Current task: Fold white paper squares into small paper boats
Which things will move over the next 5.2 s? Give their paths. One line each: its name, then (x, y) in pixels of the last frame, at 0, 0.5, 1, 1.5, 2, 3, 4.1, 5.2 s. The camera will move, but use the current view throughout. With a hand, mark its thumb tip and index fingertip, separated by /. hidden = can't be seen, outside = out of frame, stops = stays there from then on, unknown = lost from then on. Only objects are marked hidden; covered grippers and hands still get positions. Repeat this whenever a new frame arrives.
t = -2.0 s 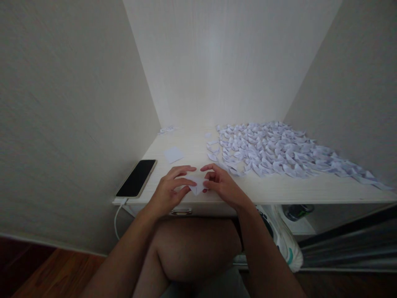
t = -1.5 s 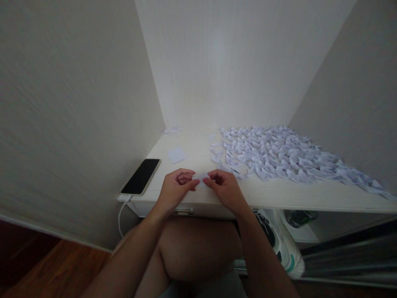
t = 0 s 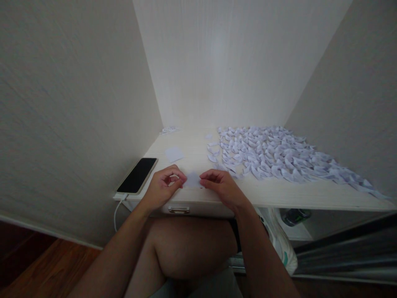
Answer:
white paper folded into a boat: (193, 180) (196, 181) (195, 179) (197, 174) (197, 172) (199, 179) (192, 184) (196, 184)
left hand: (188, 178)/(186, 180) (190, 189)/(189, 183) (188, 184)/(188, 183) (193, 178)/(190, 178) (197, 175)/(189, 168) (194, 182)/(193, 181) (188, 181)/(187, 180) (191, 178)/(194, 180)
right hand: (200, 182)/(200, 180) (202, 181)/(206, 178) (205, 182)/(200, 179) (201, 177)/(202, 179) (202, 175)/(207, 172) (204, 178)/(205, 180) (199, 183)/(199, 181) (201, 182)/(198, 181)

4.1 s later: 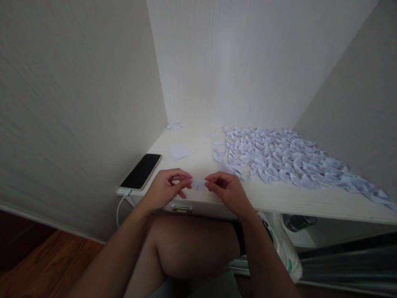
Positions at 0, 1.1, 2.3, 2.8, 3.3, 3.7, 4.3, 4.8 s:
white paper folded into a boat: (198, 184) (202, 185) (207, 178) (204, 192) stops
left hand: (193, 181)/(192, 179) (198, 178)/(200, 180) (202, 167)/(209, 180) (205, 181)/(205, 186) (211, 187)/(204, 173) (210, 185)/(205, 181) (209, 184)/(204, 186) (209, 188)/(204, 185)
right hand: (204, 183)/(204, 181) (208, 183)/(204, 182) (215, 178)/(211, 184) (207, 185)/(208, 180) (211, 187)/(211, 188) (209, 187)/(207, 183) (210, 187)/(207, 190) (209, 187)/(205, 186)

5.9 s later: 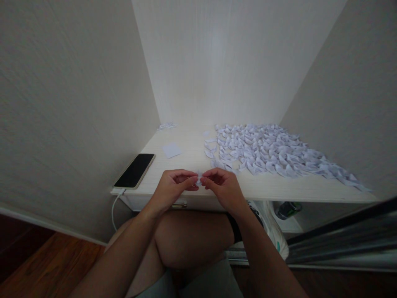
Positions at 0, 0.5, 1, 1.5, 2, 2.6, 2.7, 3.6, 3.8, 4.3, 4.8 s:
left hand: (199, 178)/(198, 176) (200, 181)/(197, 177) (201, 179)/(195, 179) (202, 183)/(200, 176) (202, 182)/(203, 177) (200, 176)/(198, 175) (199, 176)/(197, 173) (198, 175)/(196, 178) (198, 176)/(200, 171) (193, 170)/(194, 167) (194, 174)/(197, 173)
right hand: (200, 179)/(203, 177) (199, 180)/(206, 177) (198, 179)/(203, 177) (202, 180)/(199, 179) (206, 178)/(201, 178) (201, 175)/(198, 177) (200, 174)/(197, 176) (200, 178)/(198, 185) (199, 179)/(202, 187) (201, 179)/(199, 173) (202, 177)/(202, 173)

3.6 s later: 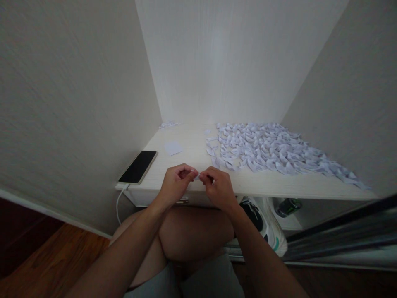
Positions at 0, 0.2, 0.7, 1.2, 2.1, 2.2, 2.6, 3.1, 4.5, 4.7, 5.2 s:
left hand: (200, 171)/(198, 174) (200, 172)/(202, 168) (195, 166)/(196, 163) (196, 170)/(199, 170) (203, 173)/(200, 174) (202, 172)/(200, 172) (199, 170)/(199, 169) (203, 179)/(199, 180) (188, 183)/(191, 185) (181, 172)/(184, 174) (161, 160)/(158, 156)
right hand: (202, 174)/(200, 181) (201, 175)/(203, 183) (203, 175)/(201, 169) (204, 173)/(204, 169) (202, 173)/(200, 173) (204, 174)/(198, 171) (199, 176)/(196, 169) (196, 183)/(200, 182) (174, 153)/(174, 145) (174, 153)/(174, 147) (172, 154)/(175, 151)

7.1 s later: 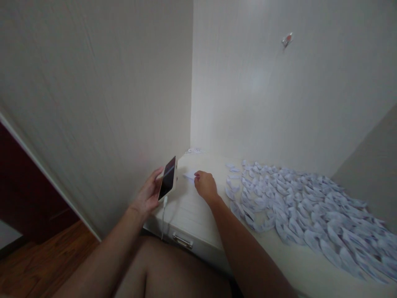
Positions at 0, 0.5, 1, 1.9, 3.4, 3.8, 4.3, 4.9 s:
white paper square: (190, 176) (194, 177) (194, 177) hidden (200, 177) (196, 180) (196, 169) (196, 165)
smartphone with charging cable: (167, 178) (176, 189) (176, 190) (182, 191) (182, 192) (178, 191) (167, 188) (168, 188)
left hand: (167, 170)/(176, 173) (170, 176)/(188, 183) (170, 177)/(187, 181) (176, 179)/(191, 181) (178, 179)/(191, 181) (170, 175)/(188, 183) (170, 179)/(173, 180) (178, 189)/(172, 187)
right hand: (198, 177)/(194, 174) (198, 176)/(194, 175) (197, 177)/(194, 175) (197, 178)/(193, 176) (203, 168)/(203, 166) (197, 170)/(196, 169) (205, 169)/(203, 166) (207, 163)/(207, 163)

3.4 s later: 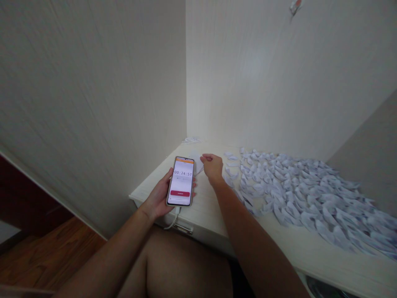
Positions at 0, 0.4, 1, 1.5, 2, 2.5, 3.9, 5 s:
white paper square: (198, 166) (194, 169) (195, 158) (196, 154) (196, 154) (198, 151) (198, 163) (192, 158)
smartphone with charging cable: (181, 181) (177, 181) (165, 178) (166, 178) (167, 178) (157, 179) stops
left hand: (176, 169)/(190, 171) (167, 165)/(187, 172) (168, 169)/(171, 170) (176, 179)/(171, 177) (175, 179)/(162, 176) (196, 156)/(189, 149) (195, 169)/(197, 162) (188, 156)/(185, 151)
right hand: (202, 157)/(201, 155) (195, 159)/(194, 158) (203, 158)/(201, 155) (205, 152)/(206, 152) (204, 156)/(204, 155) (205, 152)/(207, 153) (200, 155)/(200, 155) (195, 151)/(198, 152)

